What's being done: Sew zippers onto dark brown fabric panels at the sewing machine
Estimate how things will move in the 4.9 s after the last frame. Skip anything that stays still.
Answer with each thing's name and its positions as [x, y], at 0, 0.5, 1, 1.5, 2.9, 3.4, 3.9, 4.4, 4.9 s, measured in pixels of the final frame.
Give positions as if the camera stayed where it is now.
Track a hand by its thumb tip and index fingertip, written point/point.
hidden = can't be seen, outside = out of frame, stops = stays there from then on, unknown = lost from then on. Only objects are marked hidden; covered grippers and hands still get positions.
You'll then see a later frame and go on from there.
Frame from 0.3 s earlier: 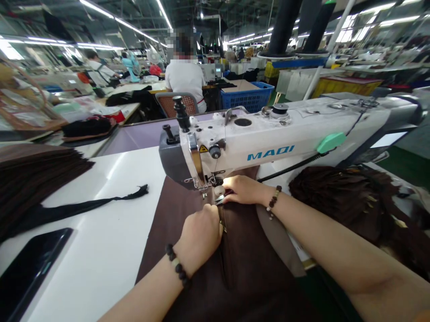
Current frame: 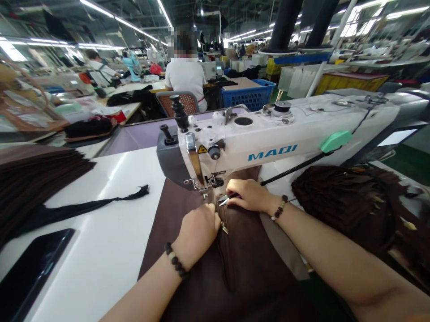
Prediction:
pink thread snips: [227, 198] [222, 201] [224, 191] [226, 194] [224, 189] hidden hidden hidden hidden
left hand: [214, 213]/[212, 220] [215, 213]/[213, 221] [216, 213]/[212, 223] [212, 214]/[211, 222] [210, 212]/[210, 218] [214, 212]/[214, 216] [216, 212]/[218, 216] stops
right hand: [226, 205]/[230, 197] [219, 206]/[225, 199] [223, 197]/[227, 191] [223, 199]/[227, 193] [225, 193]/[227, 189] [221, 190]/[225, 190] [222, 191]/[225, 191] [223, 188]/[225, 190] [224, 186]/[225, 190]

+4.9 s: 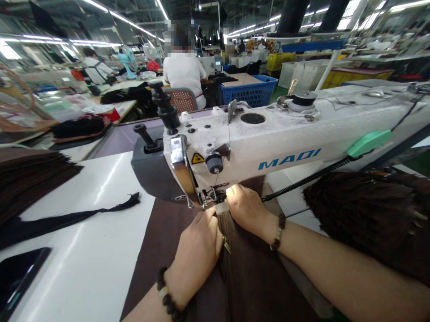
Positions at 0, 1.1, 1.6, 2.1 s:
dark brown fabric panel with zipper: [227, 259] [228, 260] [233, 278] [223, 284]
left hand: [216, 227]/[220, 227] [211, 247]/[223, 248] [140, 309]/[155, 283] [196, 311]/[201, 267]
right hand: [227, 194]/[227, 198] [390, 203]/[366, 189] [414, 200]/[373, 188] [229, 279]/[222, 237]

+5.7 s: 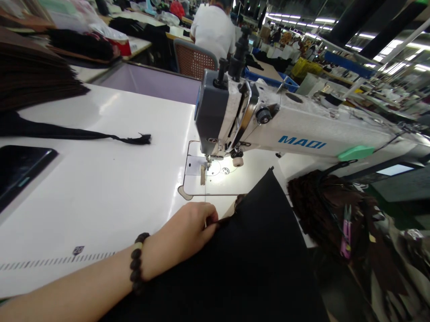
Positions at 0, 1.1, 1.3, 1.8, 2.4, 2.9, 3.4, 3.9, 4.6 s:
dark brown fabric panel with zipper: [245, 264] [209, 253] stops
left hand: [212, 225]/[216, 231] [186, 255]/[206, 248] [198, 220]/[211, 216] [203, 212]/[205, 212] [209, 196]/[210, 200] [208, 212]/[207, 214] [211, 209]/[213, 205] [202, 186]/[199, 193] [205, 192]/[208, 195]

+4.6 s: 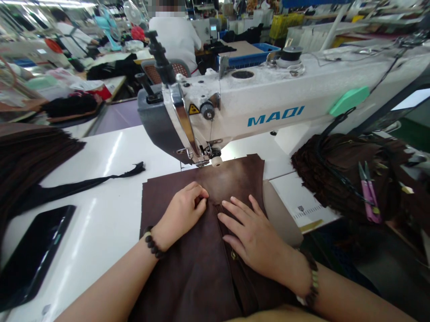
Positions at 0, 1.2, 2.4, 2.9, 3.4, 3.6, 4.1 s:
dark brown fabric panel with zipper: [220, 254] [220, 252] [221, 259] [217, 237] [216, 215] [217, 214] [219, 218]
left hand: [204, 199]/[208, 201] [211, 215]/[216, 198] [214, 214]/[209, 190] [207, 186]/[201, 171] [202, 207]/[211, 205] [215, 263]/[227, 232] [203, 237]/[193, 246]
right hand: [226, 235]/[218, 218] [225, 235]/[218, 219] [228, 246]/[218, 229] [223, 218]/[213, 205] [215, 191]/[206, 180] stops

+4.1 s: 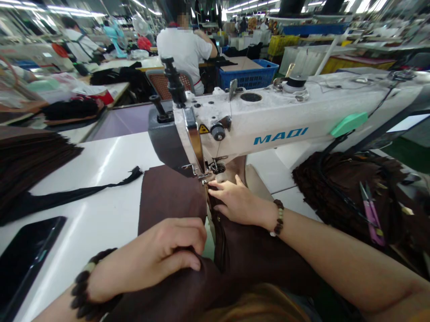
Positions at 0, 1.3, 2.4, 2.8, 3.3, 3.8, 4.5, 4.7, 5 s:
left hand: [207, 261]/[196, 270] [194, 242]/[192, 252] [204, 213]/[206, 195] [206, 220]/[207, 200] [206, 217]/[207, 195] [207, 216]/[207, 195] [208, 210]/[204, 190] [202, 200]/[202, 188] [203, 197]/[202, 183]
right hand: [216, 207]/[207, 195] [215, 210]/[209, 196] [216, 210]/[206, 195] [216, 217]/[208, 200] stops

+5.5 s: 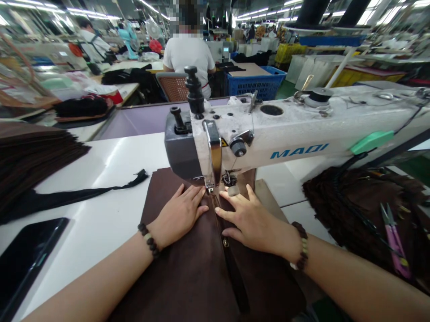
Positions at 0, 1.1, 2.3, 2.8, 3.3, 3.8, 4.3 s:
dark brown fabric panel with zipper: [222, 251] [223, 251] [226, 267] stops
left hand: [208, 206]/[207, 191] [203, 212]/[203, 188] [211, 233]/[212, 210] stops
right hand: [222, 234]/[216, 211] [222, 229]/[216, 210] [226, 239]/[218, 225] [226, 239]/[220, 226] [228, 234]/[221, 226] [232, 236]/[220, 224] [233, 237]/[220, 225]

